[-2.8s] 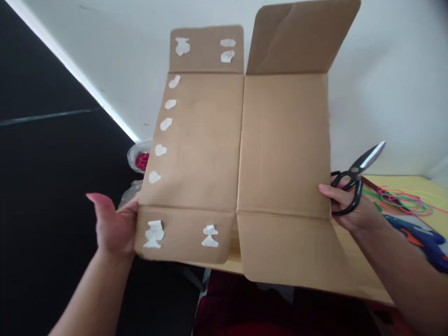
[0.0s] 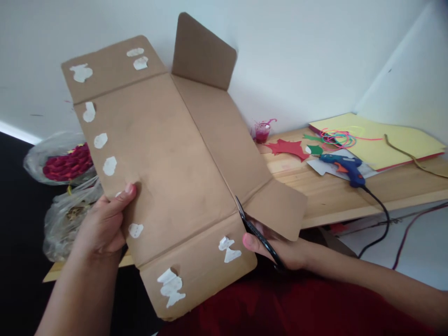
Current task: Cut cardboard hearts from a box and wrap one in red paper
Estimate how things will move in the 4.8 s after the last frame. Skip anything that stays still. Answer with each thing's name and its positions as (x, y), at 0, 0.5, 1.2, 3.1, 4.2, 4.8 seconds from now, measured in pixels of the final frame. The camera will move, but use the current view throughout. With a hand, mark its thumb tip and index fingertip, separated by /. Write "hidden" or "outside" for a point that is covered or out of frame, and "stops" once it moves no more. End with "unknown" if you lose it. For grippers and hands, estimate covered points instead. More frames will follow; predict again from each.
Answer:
flattened brown cardboard box: (186, 159) (187, 162) (186, 161) (190, 168) (195, 172) (194, 170)
left hand: (144, 189)/(140, 182) (147, 193)/(140, 185) (149, 195)/(141, 186) (152, 196)/(146, 190) (158, 201)/(150, 194) (157, 202)/(147, 197)

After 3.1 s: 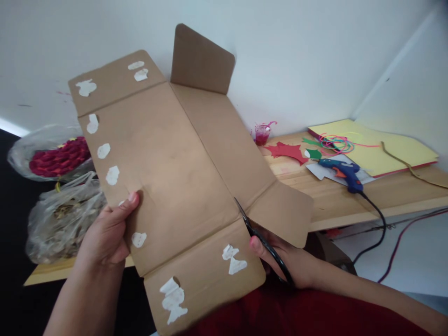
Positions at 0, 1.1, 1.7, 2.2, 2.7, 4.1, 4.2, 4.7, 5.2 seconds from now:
flattened brown cardboard box: (189, 168) (194, 172) (193, 170) (192, 171) (199, 179) (199, 182) stops
black-handled scissors: hidden (255, 226) (255, 228) (257, 236) (253, 222) (244, 207) (243, 208) (242, 209) (238, 208)
left hand: (148, 196)/(141, 189) (155, 202)/(146, 194) (153, 202)/(143, 197) (155, 202)/(144, 198) (159, 202)/(150, 198) (157, 203)/(154, 199) stops

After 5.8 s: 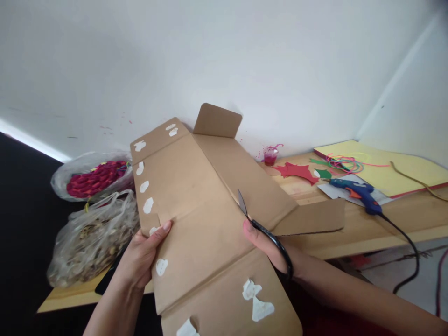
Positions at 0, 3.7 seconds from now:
flattened brown cardboard box: (213, 205) (196, 170)
black-handled scissors: (258, 227) (383, 320)
left hand: (176, 225)/(172, 222) (161, 89)/(136, 76)
right hand: (246, 219)/(227, 218) outside/(360, 328)

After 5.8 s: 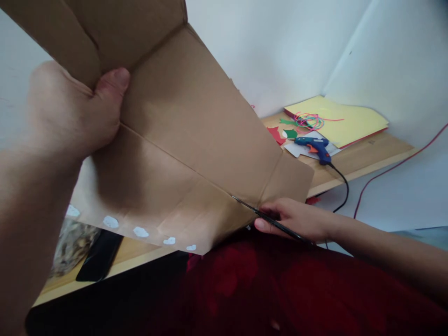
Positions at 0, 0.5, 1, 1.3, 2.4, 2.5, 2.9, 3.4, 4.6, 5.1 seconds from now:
flattened brown cardboard box: hidden hidden (188, 162) (191, 163) (189, 161) (188, 161) (193, 163) (195, 164) (197, 168) (198, 169)
black-handled scissors: (266, 218) (253, 210) (249, 209) (249, 210) (241, 200) (242, 203) (241, 204) (243, 206) (235, 203) (234, 193)
right hand: (252, 230)/(263, 232) (236, 220)/(259, 221) (234, 218)/(259, 222) (236, 220)/(259, 222) (229, 209)/(250, 215) (228, 208)/(250, 216) (227, 212)/(252, 216) (229, 217)/(251, 219) (220, 212)/(245, 215) (219, 198)/(239, 209)

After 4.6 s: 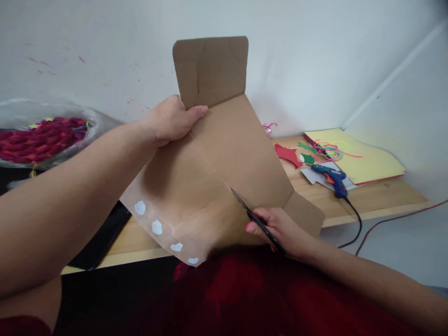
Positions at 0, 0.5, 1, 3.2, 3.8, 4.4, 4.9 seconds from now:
flattened brown cardboard box: (218, 173) (220, 174) (221, 176) (227, 181) (230, 184) stops
black-handled scissors: (255, 218) (257, 208) (253, 211) (250, 201) (256, 209) (248, 192) (245, 199)
right hand: (242, 225)/(261, 233) (244, 211)/(256, 225) (240, 213)/(260, 225) (235, 201)/(252, 218) (241, 210)/(255, 227) (229, 196)/(247, 213) (227, 204)/(250, 214)

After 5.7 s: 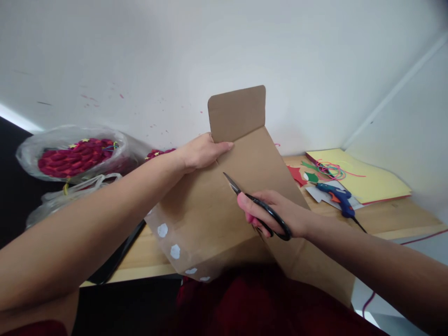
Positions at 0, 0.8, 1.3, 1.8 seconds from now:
black-handled scissors: (252, 201) (248, 195) (245, 199) (244, 191)
left hand: (236, 145)/(236, 145) (231, 133)/(231, 142) stops
right hand: (233, 201)/(252, 221) (227, 196)/(249, 216) (228, 200)/(248, 214) (221, 190)/(245, 211)

